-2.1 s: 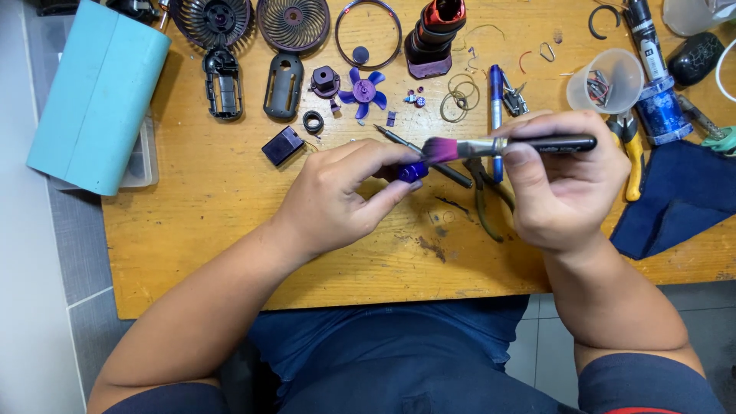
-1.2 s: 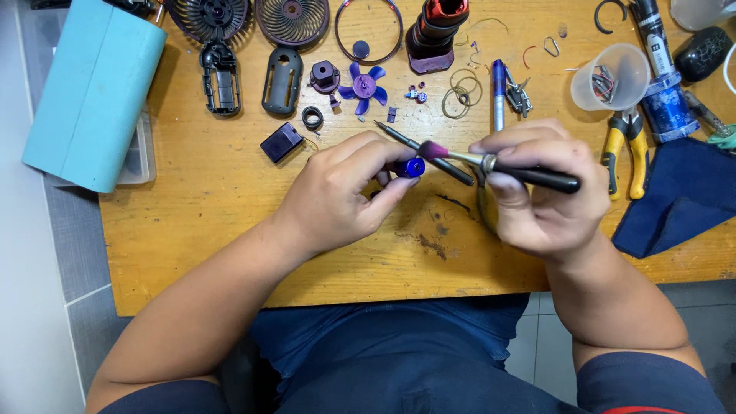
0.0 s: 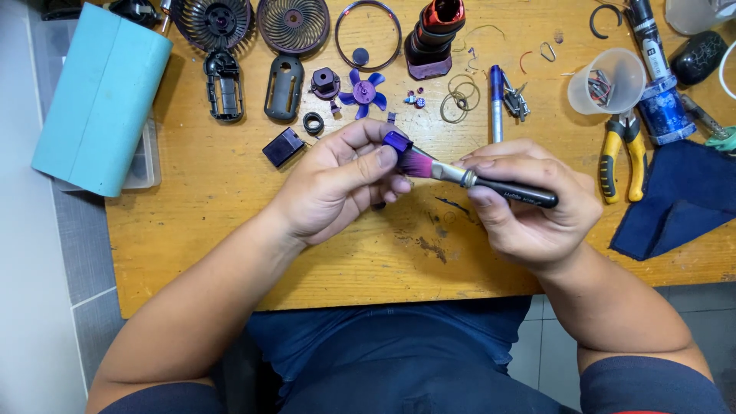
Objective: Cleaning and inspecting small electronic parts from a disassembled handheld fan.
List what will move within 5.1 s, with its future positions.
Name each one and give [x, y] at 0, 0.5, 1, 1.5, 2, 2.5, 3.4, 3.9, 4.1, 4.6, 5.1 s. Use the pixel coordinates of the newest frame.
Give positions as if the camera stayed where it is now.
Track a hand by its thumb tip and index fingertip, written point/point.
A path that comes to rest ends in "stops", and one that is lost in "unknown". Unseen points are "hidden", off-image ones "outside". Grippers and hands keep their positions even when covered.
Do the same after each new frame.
makeup brush with pink bristles and black handle: [473, 179] [480, 181] [490, 172] [494, 174] [492, 170] [488, 172] [490, 170] [487, 173] [484, 181] [481, 182] [490, 179]
blue cylindrical motor housing: [397, 143] [403, 155] [410, 166] [414, 175] [411, 171] [406, 166] [409, 166] [412, 167] [410, 164] [410, 159] [406, 158]
left hand: [391, 160]/[396, 142] [402, 172]/[405, 154] [407, 181]/[412, 164] [411, 191]/[419, 172] [409, 185]/[415, 167] [409, 184]/[412, 167] [407, 183]/[416, 172] [410, 186]/[424, 170] [408, 182]/[420, 167] [410, 180]/[418, 164] [405, 175]/[412, 157]
right hand: [473, 188]/[481, 169] [477, 194]/[484, 174] [485, 185]/[489, 167] [491, 181]/[496, 165] [486, 179]/[490, 161] [488, 178]/[489, 163] [486, 180]/[487, 166] [488, 185]/[487, 164] [485, 187]/[484, 169] [482, 187]/[484, 168] [493, 184]/[494, 165]

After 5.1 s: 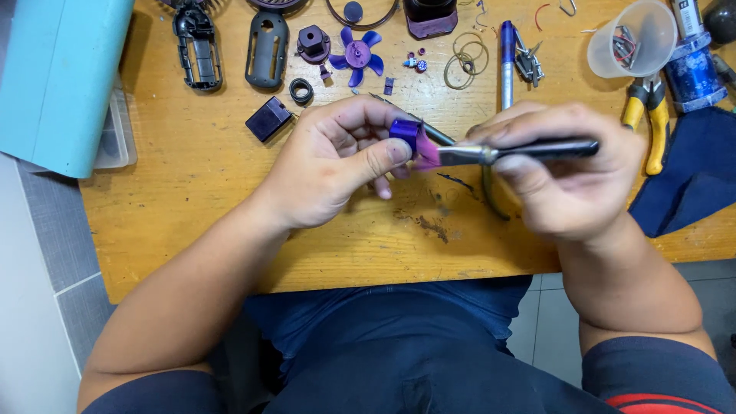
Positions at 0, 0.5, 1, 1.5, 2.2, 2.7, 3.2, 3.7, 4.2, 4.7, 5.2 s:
makeup brush with pink bristles and black handle: [498, 154] [543, 129] [537, 136] [534, 135] [484, 120] [464, 136] [462, 136] [457, 133] [481, 131] [488, 130] [479, 138]
blue cylindrical motor housing: [404, 133] [424, 166] [418, 160] stops
small motor rotor with copper windings: hidden hidden hidden [378, 129] [401, 110] [398, 103] [396, 95] [388, 96] [395, 103] stops
left hand: [403, 151]/[410, 131] [426, 187]/[422, 153] [422, 172]/[416, 148] [375, 144]/[358, 126] [395, 119]/[390, 112] [384, 109]/[386, 122] [377, 100]/[383, 116] [377, 99]/[386, 122] [373, 95]/[390, 124] [373, 100]/[387, 124] [377, 103]/[392, 127]
right hand: [502, 160]/[503, 138] [551, 135]/[552, 110] [542, 137]/[548, 115] [541, 140]/[546, 116] [489, 123]/[492, 110] [463, 136]/[467, 123] [459, 140]/[460, 119] [457, 157]/[453, 133] stops

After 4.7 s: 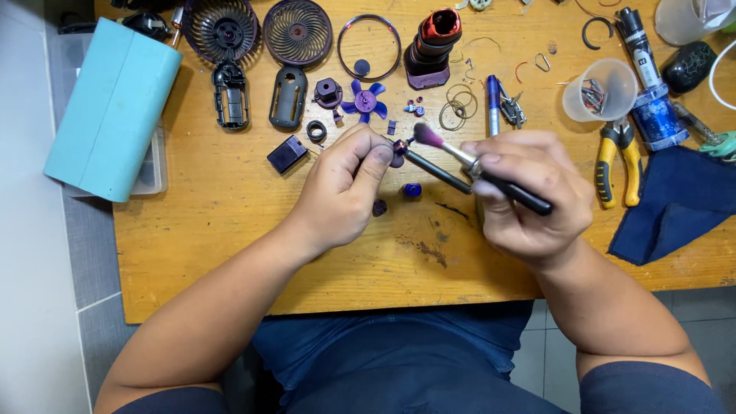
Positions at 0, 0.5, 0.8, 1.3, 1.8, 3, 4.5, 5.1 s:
makeup brush with pink bristles and black handle: [480, 170] [472, 176] [482, 175] [491, 168] [469, 190] [470, 180] [482, 167] [494, 162]
small motor rotor with copper windings: [400, 146] [399, 148] [403, 156] [409, 157] [413, 165] hidden [415, 161] [414, 160]
left hand: [384, 145]/[395, 165] [386, 147]/[399, 167] [387, 149]/[393, 168] [398, 156]/[398, 165] [398, 161]/[399, 166] stops
right hand: [456, 194]/[454, 175] [455, 194]/[452, 176] [462, 194]/[464, 177] [469, 188]/[469, 173] [469, 192]/[468, 181] [469, 184]/[473, 173] [475, 175]/[478, 160] [488, 163]/[490, 153]

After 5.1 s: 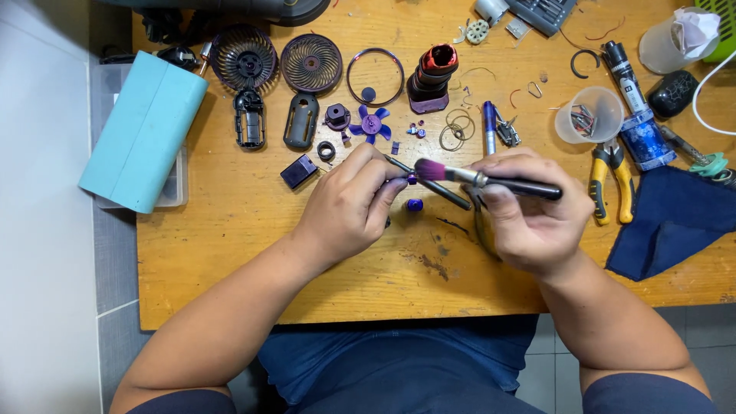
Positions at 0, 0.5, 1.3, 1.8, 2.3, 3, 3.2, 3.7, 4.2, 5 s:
makeup brush with pink bristles and black handle: [484, 181] [481, 176] [457, 191] [443, 188] [446, 191] [471, 187] [461, 194] [451, 208] [491, 179] [455, 208]
small motor rotor with copper windings: [412, 178] [414, 181] [402, 168] [395, 161] [396, 167] [397, 178] [399, 178] [402, 186] [402, 175] [413, 205]
left hand: [399, 180]/[399, 180] [402, 180]/[402, 177] [384, 157]/[396, 154] [395, 171]/[409, 147] [403, 182]/[411, 159] [400, 187]/[408, 166] [402, 188]/[408, 168] [398, 198]/[406, 177] [408, 189]/[411, 166] [418, 210]/[417, 195]
right hand: [479, 181]/[481, 172] [476, 174]/[478, 168] [450, 199]/[452, 184] [442, 192]/[447, 176] [448, 196]/[450, 183] [460, 202]/[460, 186] [461, 198]/[463, 182] [449, 214]/[445, 199] [486, 185]/[486, 171] [434, 199]/[444, 172]

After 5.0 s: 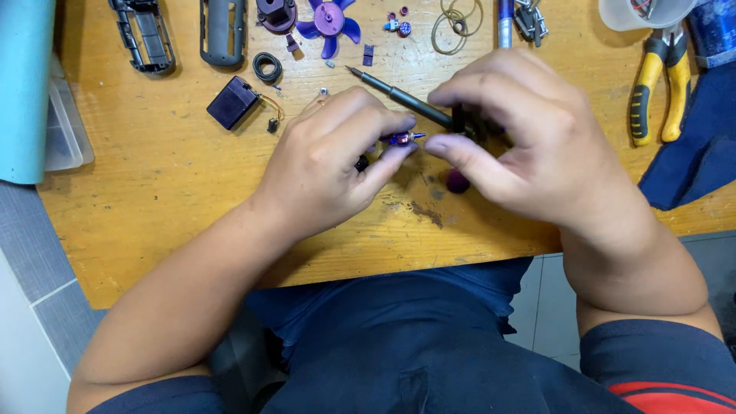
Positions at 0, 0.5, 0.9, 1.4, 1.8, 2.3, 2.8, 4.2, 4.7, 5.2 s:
makeup brush with pink bristles and black handle: [458, 138] [422, 145] stops
blue cylindrical motor housing: [399, 144] [399, 144] [397, 146] [385, 131] [387, 132] [388, 133] [385, 131] [390, 133] stops
small motor rotor with copper windings: [401, 139] [431, 106] [438, 98] [421, 134] [419, 129] [421, 128] [421, 128] [424, 124] [425, 119] [469, 105]
left hand: [408, 145]/[405, 124] [421, 165]/[401, 109] [401, 154]/[391, 134] [394, 140]/[393, 109] [395, 143]/[395, 114] [397, 142]/[397, 114] [397, 137]/[399, 111] [404, 141]/[404, 107] stops
right hand: [429, 131]/[443, 89] [450, 106]/[454, 101] [461, 99]/[463, 95] [436, 134]/[440, 124] [434, 129]/[437, 119] [434, 127]/[439, 118] [437, 125]/[440, 119] [444, 116]/[444, 114] [439, 134]/[445, 90] [458, 117]/[469, 89]

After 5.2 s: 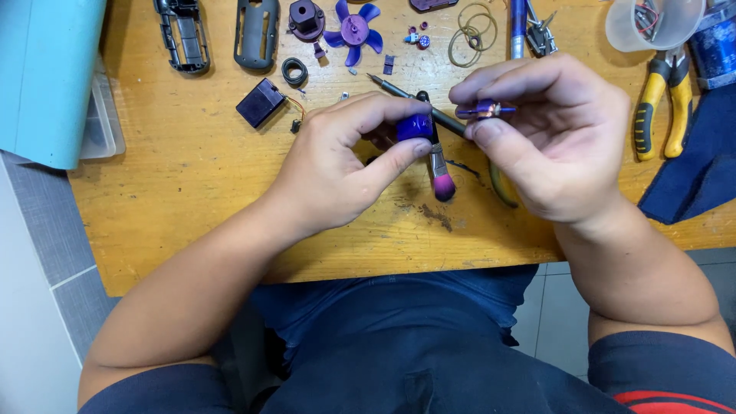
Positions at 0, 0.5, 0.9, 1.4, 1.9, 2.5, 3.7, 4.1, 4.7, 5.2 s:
blue cylindrical motor housing: [414, 128] [412, 124] [411, 128] [417, 131] [402, 103] [403, 91] [425, 130] [427, 131] [428, 134] [434, 131]
small motor rotor with copper windings: [486, 110] [454, 126] [449, 127] [453, 126] [491, 115] [479, 103] [462, 139] [450, 138] [447, 135] [455, 130]
left hand: [423, 146]/[426, 110] [419, 143]/[417, 107] [418, 141]/[422, 110] [423, 147]/[425, 113] [407, 120]/[412, 87] [390, 107]/[405, 72] [411, 142]/[434, 110] [413, 143]/[434, 115] [416, 148]/[434, 118] [421, 151]/[431, 109]
right hand: [475, 122]/[487, 95] [447, 131]/[454, 107] [447, 134]/[444, 104] [446, 144]/[450, 99] [477, 130]/[488, 101] [466, 124]/[495, 59] [473, 154]/[477, 132] [461, 155]/[463, 136] [463, 154]/[454, 135] [463, 134]/[466, 122]

